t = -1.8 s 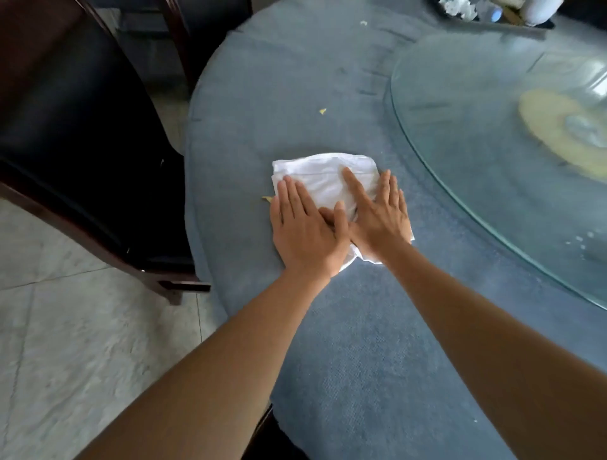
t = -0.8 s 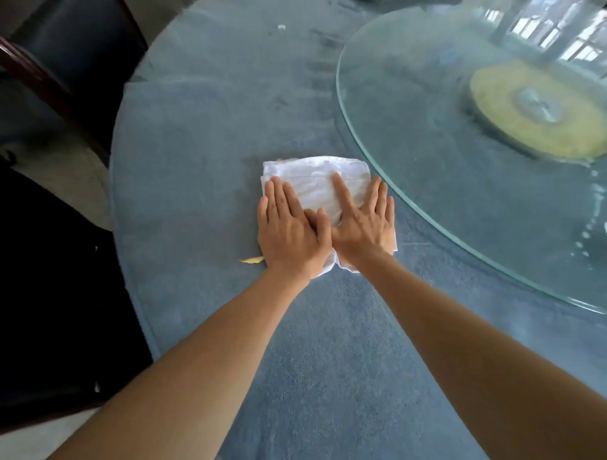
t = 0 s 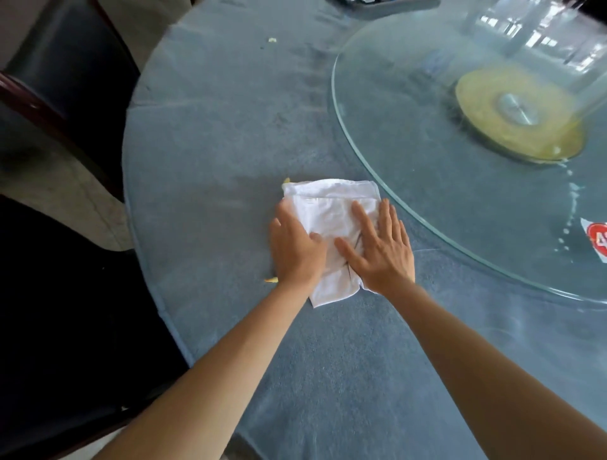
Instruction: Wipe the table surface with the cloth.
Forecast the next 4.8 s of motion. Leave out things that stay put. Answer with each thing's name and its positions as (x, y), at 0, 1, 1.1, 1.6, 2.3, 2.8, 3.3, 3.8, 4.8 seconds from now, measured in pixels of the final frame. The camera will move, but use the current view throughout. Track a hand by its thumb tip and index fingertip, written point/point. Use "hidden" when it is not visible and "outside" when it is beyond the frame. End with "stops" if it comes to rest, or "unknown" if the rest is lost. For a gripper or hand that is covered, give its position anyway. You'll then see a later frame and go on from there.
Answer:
white cloth: (334, 232) (332, 245) (326, 247) (302, 220) (260, 143) (251, 101) (250, 96) (267, 76) (276, 11)
left hand: (309, 237)/(289, 205) (334, 271)/(320, 241) (325, 268)/(313, 241) (286, 236)/(284, 207) (236, 141)/(243, 122) (232, 101)/(235, 81) (242, 100)/(240, 76) (258, 76)/(260, 55) (266, 8)/outside
right hand: (340, 240)/(359, 202) (340, 271)/(344, 229) (333, 274)/(338, 229) (292, 241)/(308, 200) (249, 155)/(272, 128) (240, 106)/(260, 85) (244, 100)/(266, 84) (261, 80)/(284, 68) (270, 11)/(293, 7)

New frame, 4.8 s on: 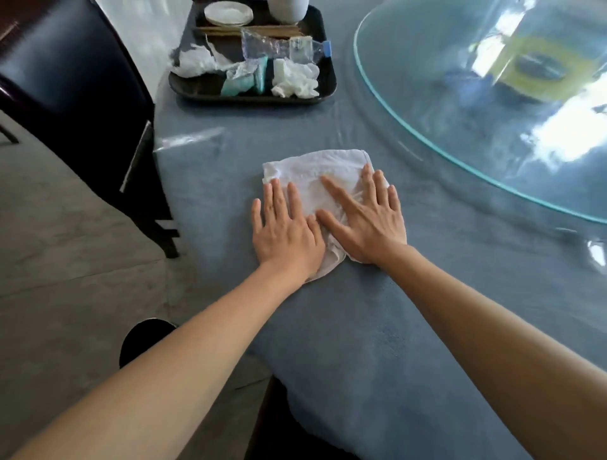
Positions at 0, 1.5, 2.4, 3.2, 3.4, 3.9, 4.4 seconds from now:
white cloth: (322, 201) (268, 167) (225, 168) (243, 45) (231, 39) (242, 51) (443, 55)
left hand: (307, 212)/(285, 179) (238, 177)/(251, 163) (183, 120)/(207, 136) outside outside outside outside
right hand: (320, 210)/(328, 174) (256, 171)/(294, 154) (190, 227)/(203, 205) (309, 84)/(319, 84) (303, 44)/(298, 54) (333, 29)/(369, 63) (415, 143)/(470, 109)

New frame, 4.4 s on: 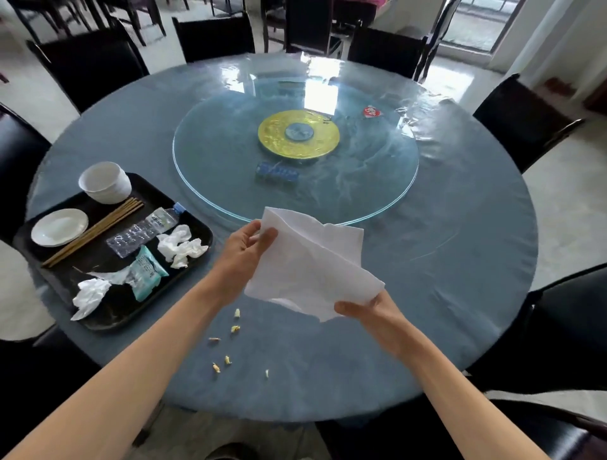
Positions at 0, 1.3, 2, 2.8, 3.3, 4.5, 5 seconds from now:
white cloth: (311, 266) (294, 201) (283, 205) (302, 178) (270, 182) (298, 176) (292, 187)
left hand: (273, 231)/(281, 228) (251, 205)/(255, 198) (228, 184)/(224, 177) (243, 195)/(232, 184) (230, 190)/(225, 179) (247, 191)/(240, 179) (237, 186)/(226, 174)
right hand: (332, 308)/(333, 277) (298, 205)/(294, 199) (268, 205)/(269, 190) (292, 169)/(301, 159) (256, 188)/(256, 171) (283, 184)/(285, 171) (272, 199)/(275, 183)

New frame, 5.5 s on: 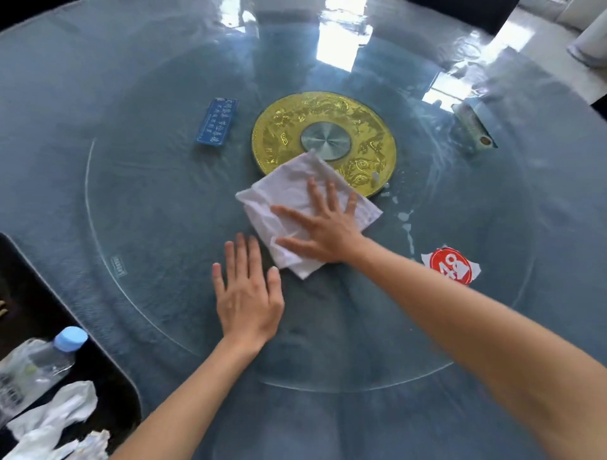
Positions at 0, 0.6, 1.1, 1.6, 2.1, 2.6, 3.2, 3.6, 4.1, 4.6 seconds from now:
white cloth: (307, 212) (401, 237) (353, 265) (335, 290) (304, 367) (297, 319) (287, 300) (409, 236) (359, 306) (396, 241)
left hand: (269, 270)/(247, 240) (255, 260)/(241, 228) (231, 263)/(215, 235) (225, 262)/(214, 234) (220, 257)/(207, 227) (195, 239)/(192, 208) (214, 261)/(218, 227) (259, 265)/(256, 233) (235, 241)/(231, 218) (241, 256)/(224, 224)
right hand: (281, 240)/(280, 203) (359, 258)/(376, 227) (330, 276)/(346, 250) (307, 264)/(316, 230) (270, 352)/(258, 309) (302, 246)/(287, 239) (225, 301)/(226, 255) (372, 215)/(369, 189) (311, 310)/(301, 276) (359, 230)/(351, 201)

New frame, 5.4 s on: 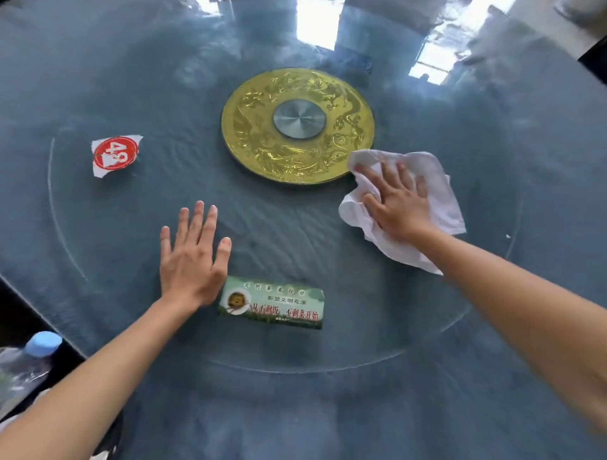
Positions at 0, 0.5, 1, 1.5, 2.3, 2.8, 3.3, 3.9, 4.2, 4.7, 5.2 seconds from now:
white cloth: (406, 207) (319, 249) (470, 274) (380, 420) outside outside outside (539, 341) (500, 411) outside outside
left hand: (224, 240)/(210, 208) (204, 243)/(191, 216) (204, 244)/(192, 217) (233, 349)/(225, 306) outside outside outside/(456, 445) outside/(444, 410) outside/(404, 433) outside outside
right hand: (369, 194)/(362, 166) (289, 268)/(265, 242) (442, 251)/(442, 218) (350, 403)/(349, 345) outside outside outside (504, 327)/(498, 283) (457, 401)/(433, 346) outside outside

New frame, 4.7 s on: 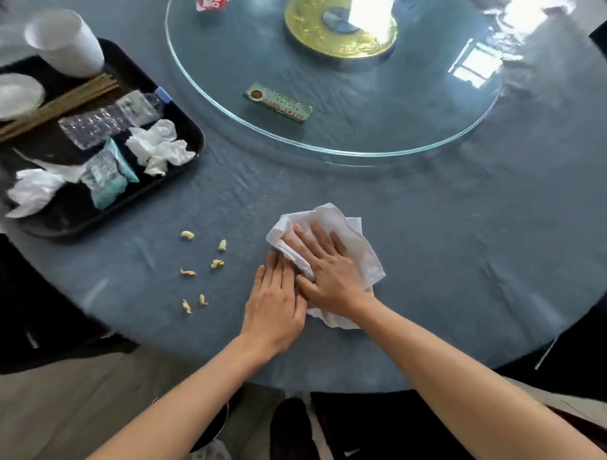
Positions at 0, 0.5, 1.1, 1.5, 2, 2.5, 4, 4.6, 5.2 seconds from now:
white cloth: (328, 262) (286, 286) (342, 347) (317, 364) hidden hidden (287, 260) (195, 299) (241, 223)
black trash bin: (212, 425) (212, 425) (212, 425) (212, 425) (186, 416) (175, 429) (165, 407) (157, 395) (146, 383)
yellow food scraps: (201, 269) (201, 269) (201, 269) (201, 269) (201, 269) (201, 269) (201, 269) (152, 325) (184, 294)
left hand: (298, 292)/(287, 256) (273, 351)/(271, 277) (276, 382)/(272, 338) outside/(113, 438) (181, 446)/(173, 445) outside/(151, 456) (130, 441)/(121, 429) (122, 425)/(110, 410) (121, 409)/(98, 388)
right hand: (298, 272)/(290, 234) (288, 294)/(278, 246) (276, 345)/(300, 296) outside/(160, 434) (221, 416)/(229, 396) (223, 439)/(221, 411) (277, 269)/(265, 239) (239, 323)/(185, 296) (207, 224)/(208, 200)

